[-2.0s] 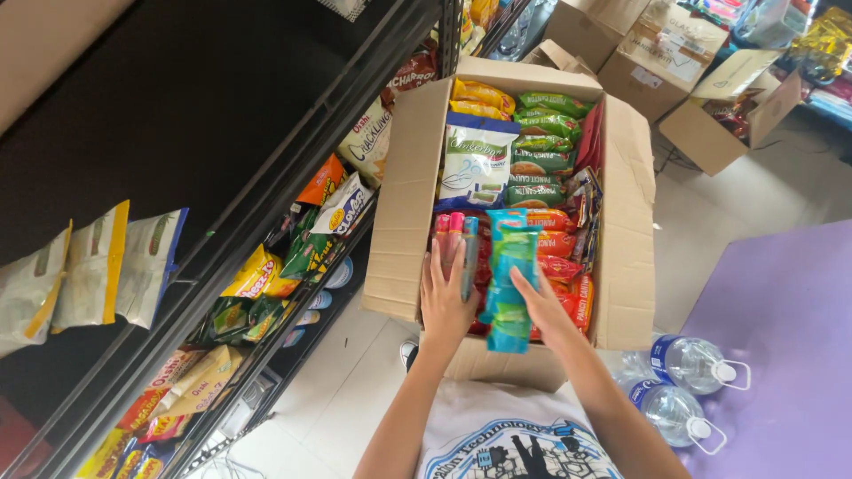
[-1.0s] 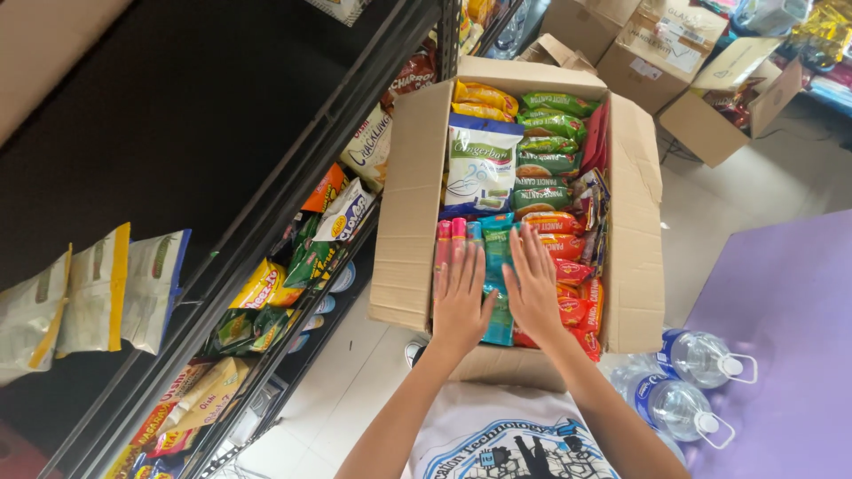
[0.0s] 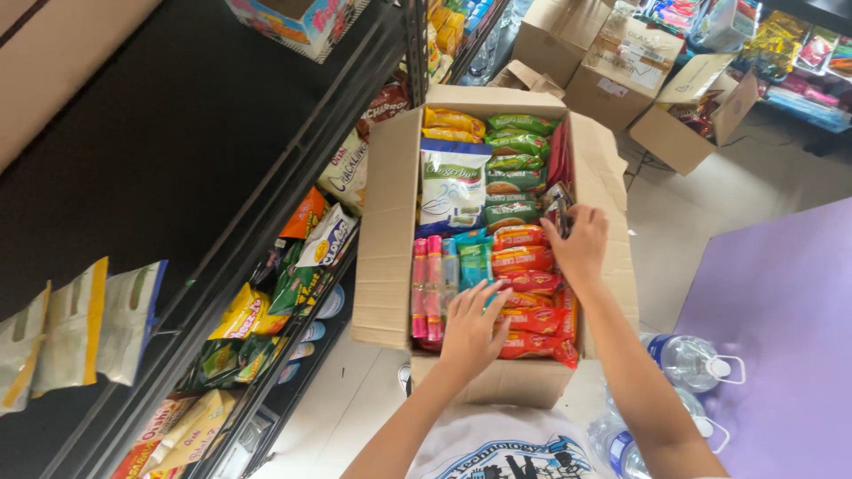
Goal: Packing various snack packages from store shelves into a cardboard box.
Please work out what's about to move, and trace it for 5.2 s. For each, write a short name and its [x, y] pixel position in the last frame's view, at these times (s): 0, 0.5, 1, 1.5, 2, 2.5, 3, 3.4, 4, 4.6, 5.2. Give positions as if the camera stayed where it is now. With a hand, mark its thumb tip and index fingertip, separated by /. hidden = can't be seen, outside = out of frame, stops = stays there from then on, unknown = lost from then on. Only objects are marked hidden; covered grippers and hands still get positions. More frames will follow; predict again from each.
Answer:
yellow Gingerbon pouch: [16, 353] [16, 353] [16, 353] [16, 353] [16, 353] outside outside outside outside [430, 468] [500, 358]
yellow Gingerbon pouch: [72, 330] [72, 330] [72, 330] [72, 330] [72, 330] [72, 330] [8, 368] [48, 339] outside outside [502, 196]
left hand: [510, 323]/[507, 288] [573, 204]/[536, 196] [568, 237]/[536, 203] [491, 265]/[482, 244] [196, 407]/[195, 389] [15, 401]/outside outside outside outside [388, 469]/[392, 457] [465, 361]/[474, 348]
right hand: [544, 220]/[576, 207] [560, 238]/[573, 214] [550, 152]/[561, 114] [529, 173]/[532, 143] [237, 339]/[216, 310] [18, 426]/outside [82, 362]/[24, 365] [86, 316]/[52, 325] outside [366, 453]/[315, 452] [528, 207]/[521, 197]

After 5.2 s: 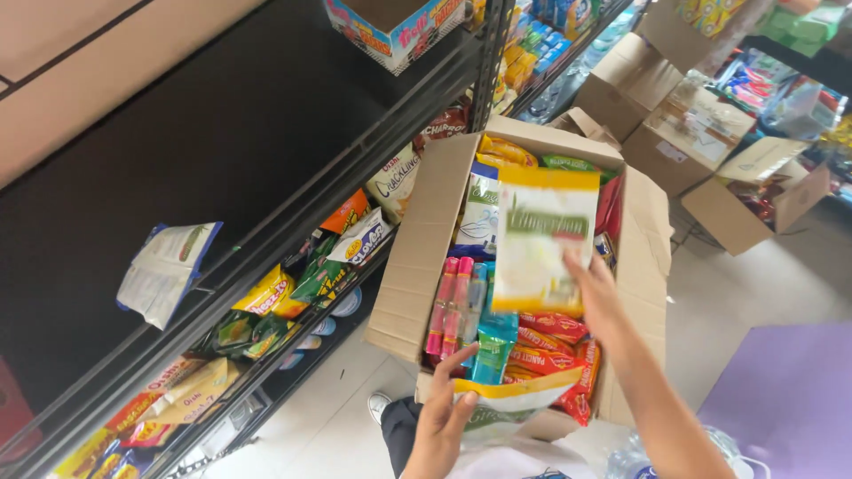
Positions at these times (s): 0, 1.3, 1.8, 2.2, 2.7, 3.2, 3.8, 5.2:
yellow Gingerbon pouch: [513, 402] [478, 361] [523, 174] [541, 170] [541, 166] [535, 164] [578, 129] [554, 164]
yellow Gingerbon pouch: [545, 241] [500, 181] [523, 172] [551, 160] [551, 160] [551, 160] [542, 162] [499, 189]
left hand: [477, 397]/[488, 385] [426, 351]/[432, 333] [474, 194]/[463, 181] [515, 160]/[493, 132] [539, 174]/[535, 148] [508, 194]/[484, 163] [492, 167]/[480, 154] [552, 176]/[539, 144]
right hand: [568, 257]/[562, 246] [486, 211]/[492, 187] [590, 181]/[578, 176] [579, 155]/[603, 144] [539, 171]/[545, 146] [551, 169]/[570, 140] [592, 133]/[582, 133] [556, 177]/[570, 151]

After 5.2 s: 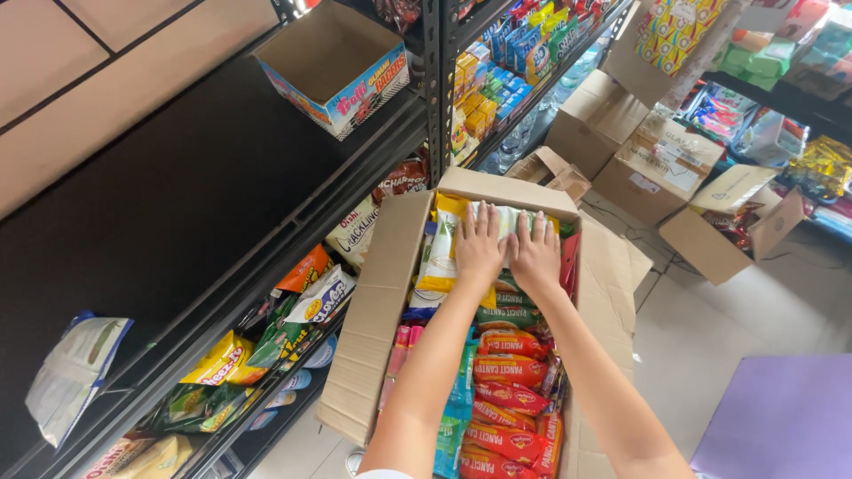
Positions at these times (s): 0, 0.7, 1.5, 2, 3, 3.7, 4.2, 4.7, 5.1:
blue Gingerbon pouch: [77, 377] [77, 377] [13, 426] outside [542, 360] [530, 330] [545, 325] [533, 321] [532, 321]
left hand: [507, 236]/[492, 205] [394, 249]/[399, 236] [85, 426]/outside outside [421, 358]/[412, 333] [457, 370]/[443, 342] [558, 347]/[536, 317] [559, 319]/[535, 297] [559, 319]/[537, 298]
right hand: [510, 238]/[523, 211] [524, 253]/[516, 244] [252, 382]/[244, 376] [180, 458]/[192, 398] [587, 428]/[581, 394] [544, 367]/[521, 370] [605, 318]/[578, 319] [510, 228]/[509, 199] [519, 215]/[531, 216]

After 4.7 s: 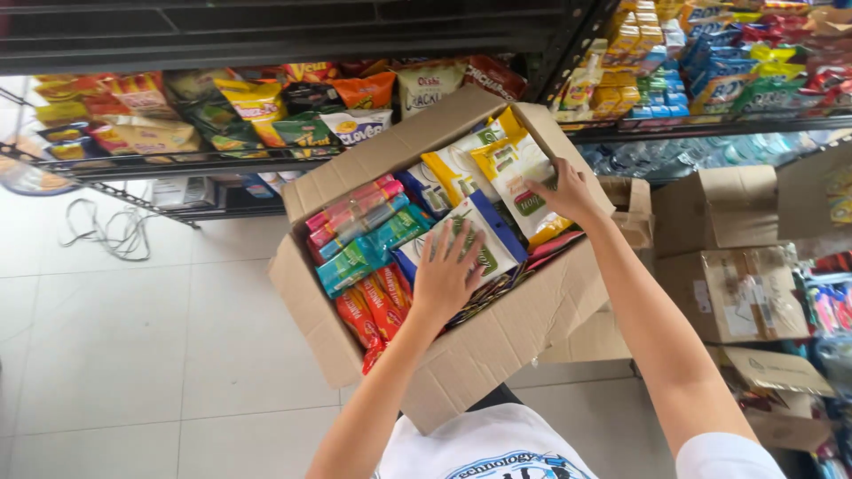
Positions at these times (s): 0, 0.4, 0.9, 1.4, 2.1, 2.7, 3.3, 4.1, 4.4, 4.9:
yellow Gingerbon pouch: [523, 184] [530, 193] [561, 188] [551, 206] [543, 201] stops
yellow Gingerbon pouch: [466, 160] [466, 160] [466, 160] [466, 160] [466, 160] [485, 151] [491, 151] [487, 150] [467, 139] [481, 135]
left hand: [483, 267]/[481, 231] [483, 268]/[482, 236] [487, 261]/[485, 231] [545, 244]/[537, 201] [478, 245]/[461, 208] [427, 181]/[403, 166] [427, 174]/[407, 175] [399, 166]/[398, 161] [414, 142]/[395, 127] [448, 135]/[409, 118]
right hand: [528, 184]/[553, 165] [546, 181]/[556, 194] [603, 206]/[592, 205] [577, 221]/[590, 210] [481, 225]/[471, 182] [447, 199]/[446, 145] [447, 196]/[464, 138] [444, 177]/[458, 130] [448, 157]/[440, 138] [522, 95]/[506, 101]

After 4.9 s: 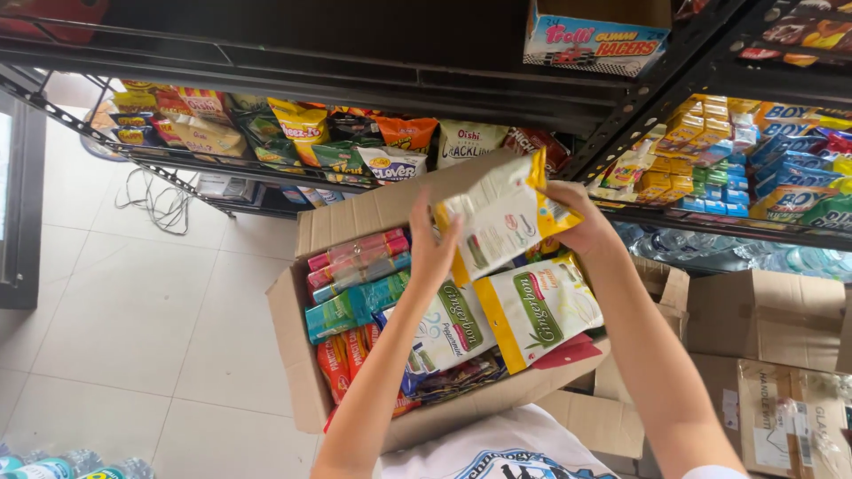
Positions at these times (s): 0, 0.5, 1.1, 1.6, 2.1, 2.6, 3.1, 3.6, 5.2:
yellow Gingerbon pouch: [539, 310] [539, 310] [539, 310] [539, 310] [539, 310] [547, 302] [549, 290] [467, 234] [467, 234]
large cardboard box of snacks: [446, 303] [446, 303] [446, 303] [446, 303] [446, 303] [446, 303] [446, 303] [446, 303] [468, 297]
left hand: [459, 216]/[428, 188] [510, 258]/[492, 218] [503, 254]/[486, 215] [462, 312]/[441, 269] [464, 336]/[448, 290] [549, 342]/[560, 313] [533, 332]/[557, 296] [406, 284]/[402, 257] [323, 240]/[321, 218]
right hand: [550, 186]/[533, 187] [516, 227]/[536, 183] [517, 240]/[522, 204] [557, 285]/[566, 245] [546, 301]/[560, 265] [564, 367]/[577, 337] [569, 367]/[565, 354] [573, 350]/[578, 330] unknown

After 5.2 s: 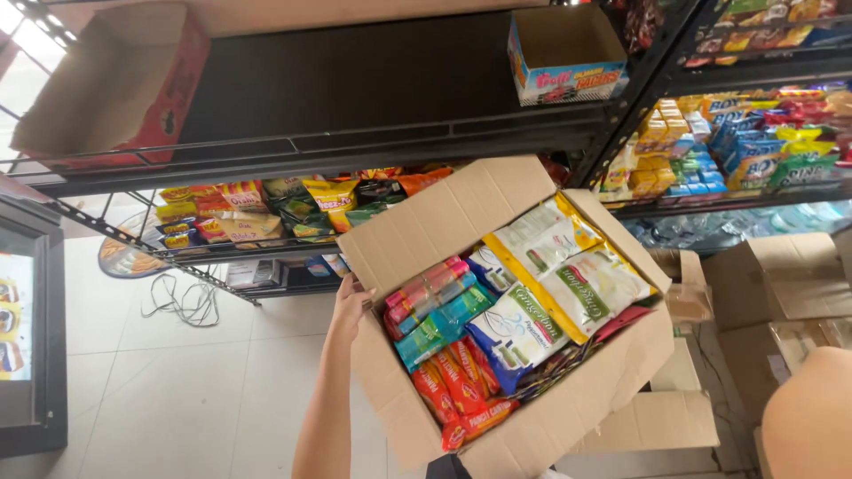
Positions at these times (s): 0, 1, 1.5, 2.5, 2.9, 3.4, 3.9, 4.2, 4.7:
large cardboard box of snacks: [506, 319] [498, 325] [477, 330] [479, 336] [483, 336] [490, 334] [485, 331] [485, 332] [483, 325]
left hand: [373, 290]/[366, 271] [363, 323]/[352, 308] [346, 367]/[331, 354] [360, 447]/[370, 418] [434, 308]/[436, 290] [457, 285]/[455, 264] [455, 272]/[451, 244] [444, 271]/[444, 251] [435, 280]/[442, 263]
right hand: outside/[467, 417] [586, 318]/[605, 314] [560, 297]/[574, 287] [538, 280]/[552, 268] [547, 263]/[553, 240] [519, 261]/[526, 234] [538, 189]/[541, 196] [489, 192]/[500, 179] [454, 298]/[472, 288]

